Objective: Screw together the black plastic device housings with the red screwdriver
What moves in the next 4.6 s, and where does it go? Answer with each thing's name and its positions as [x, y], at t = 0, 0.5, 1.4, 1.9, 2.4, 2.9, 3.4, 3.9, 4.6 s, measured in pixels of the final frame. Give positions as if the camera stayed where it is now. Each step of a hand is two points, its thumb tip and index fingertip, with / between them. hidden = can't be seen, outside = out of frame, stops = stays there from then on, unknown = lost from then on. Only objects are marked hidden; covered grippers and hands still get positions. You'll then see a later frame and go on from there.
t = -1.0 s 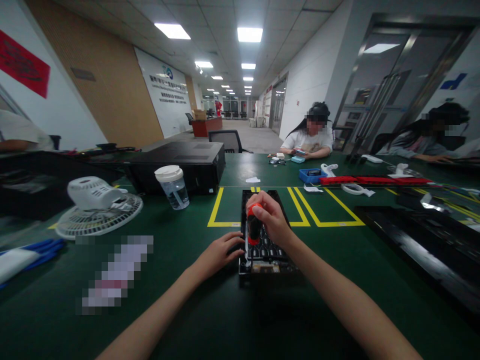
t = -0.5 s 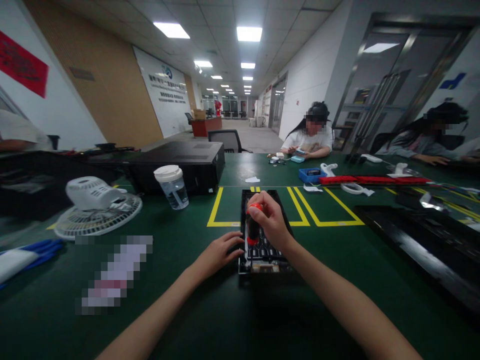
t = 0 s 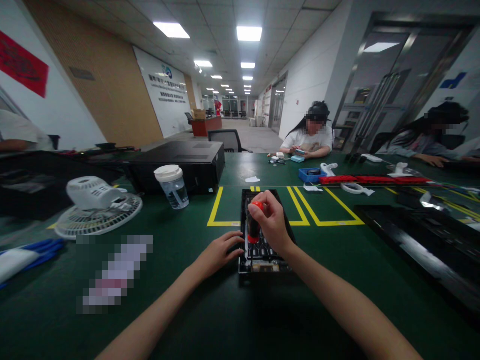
right hand: [251, 206]/[258, 211] [251, 206]/[261, 211] [250, 206]/[260, 208] [253, 208]/[245, 212] [249, 213]/[243, 217] [250, 213]/[252, 217] [255, 207]/[247, 219] [253, 207]/[244, 218] [251, 208]/[243, 218]

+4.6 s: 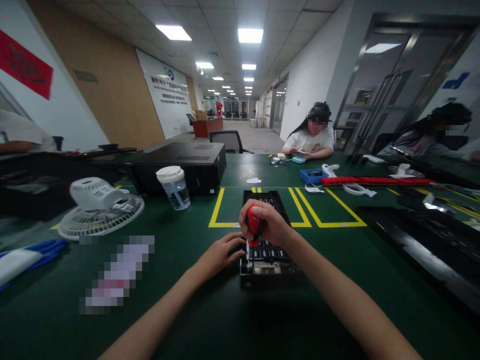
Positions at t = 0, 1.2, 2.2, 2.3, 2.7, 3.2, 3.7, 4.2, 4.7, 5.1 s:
right hand: [253, 210]/[245, 220] [254, 209]/[250, 214] [246, 215]/[251, 218] [245, 215]/[252, 217] [245, 212]/[253, 216] [244, 211]/[253, 215] [245, 208]/[256, 215] stops

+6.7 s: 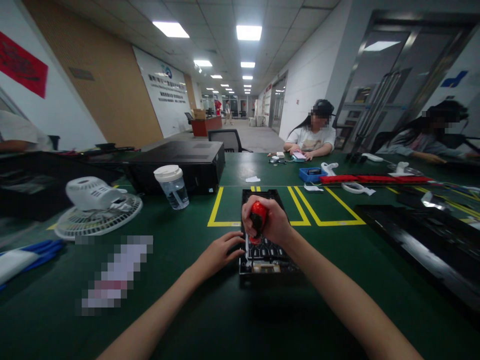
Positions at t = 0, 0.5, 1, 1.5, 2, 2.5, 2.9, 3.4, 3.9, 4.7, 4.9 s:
right hand: [260, 200]/[250, 215] [257, 205]/[246, 218] [256, 205]/[246, 216] [256, 204]/[247, 213] [256, 204]/[248, 212] [256, 204]/[249, 212] [255, 204]/[250, 210] [254, 204]/[253, 209] [253, 206]/[253, 211] [255, 204]/[258, 207] [254, 207]/[257, 209]

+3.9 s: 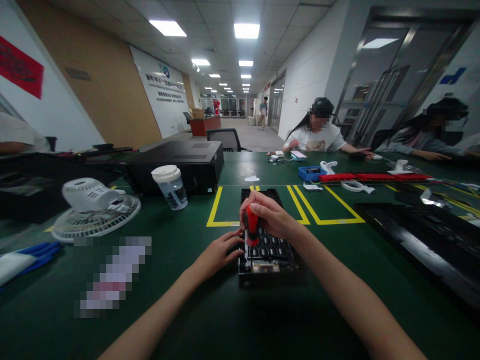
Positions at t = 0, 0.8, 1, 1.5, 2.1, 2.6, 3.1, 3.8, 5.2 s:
red and black screwdriver: [253, 227] [256, 224] [256, 225] [255, 230] [252, 230] [252, 227] [251, 229] [250, 228] [316, 271]
right hand: [251, 207]/[251, 211] [253, 204]/[256, 207] [251, 207]/[255, 209] [247, 211]/[248, 213] [248, 214]/[244, 219] [248, 213]/[247, 214] [243, 216]/[246, 218] [240, 215]/[247, 220] [298, 275]/[288, 265]

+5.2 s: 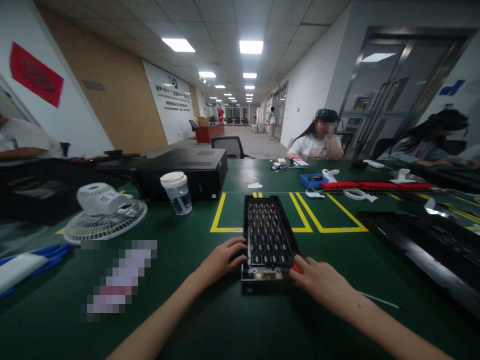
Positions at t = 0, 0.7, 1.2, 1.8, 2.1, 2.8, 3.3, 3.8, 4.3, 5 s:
red and black screwdriver: [319, 279] [289, 239] [267, 207] [260, 194] hidden hidden hidden hidden hidden [373, 296]
black housing with ribbed interior: [268, 242] [259, 215] [248, 195] [245, 183] [245, 182] stops
smooth black housing cover: [425, 261] [425, 261] [425, 261] [425, 261] [425, 261] [425, 261] [425, 261] [432, 257] [419, 255] [339, 247]
left hand: [244, 258]/[248, 250] [243, 255]/[248, 246] [251, 276]/[258, 264] [256, 289]/[259, 275] unknown
right hand: [301, 282]/[291, 273] [280, 242]/[279, 241] [261, 213]/[262, 210] [255, 199]/[256, 195] unknown

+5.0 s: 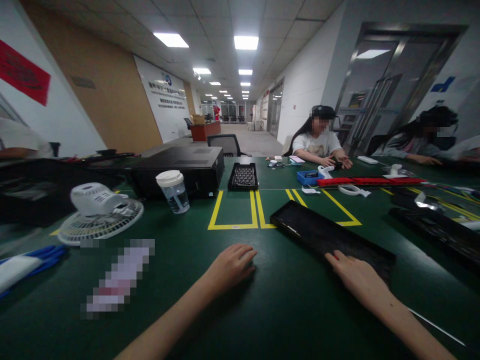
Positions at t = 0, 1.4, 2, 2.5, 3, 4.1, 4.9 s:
red and black screwdriver: [364, 285] [317, 259] [315, 261] [314, 225] [296, 208] [293, 214] [303, 215]
smooth black housing cover: [330, 238] [274, 240] stops
left hand: [252, 267]/[258, 253] [243, 267]/[240, 254] [240, 271]/[236, 257] [241, 247]/[240, 243] [242, 249]/[244, 245] [242, 245]/[242, 244] [253, 252]/[253, 249]
right hand: [344, 267]/[327, 259] [313, 261]/[297, 257] [310, 263]/[294, 261] [297, 229]/[293, 220] [291, 189]/[293, 188] [294, 193]/[295, 196] [317, 192]/[316, 196]

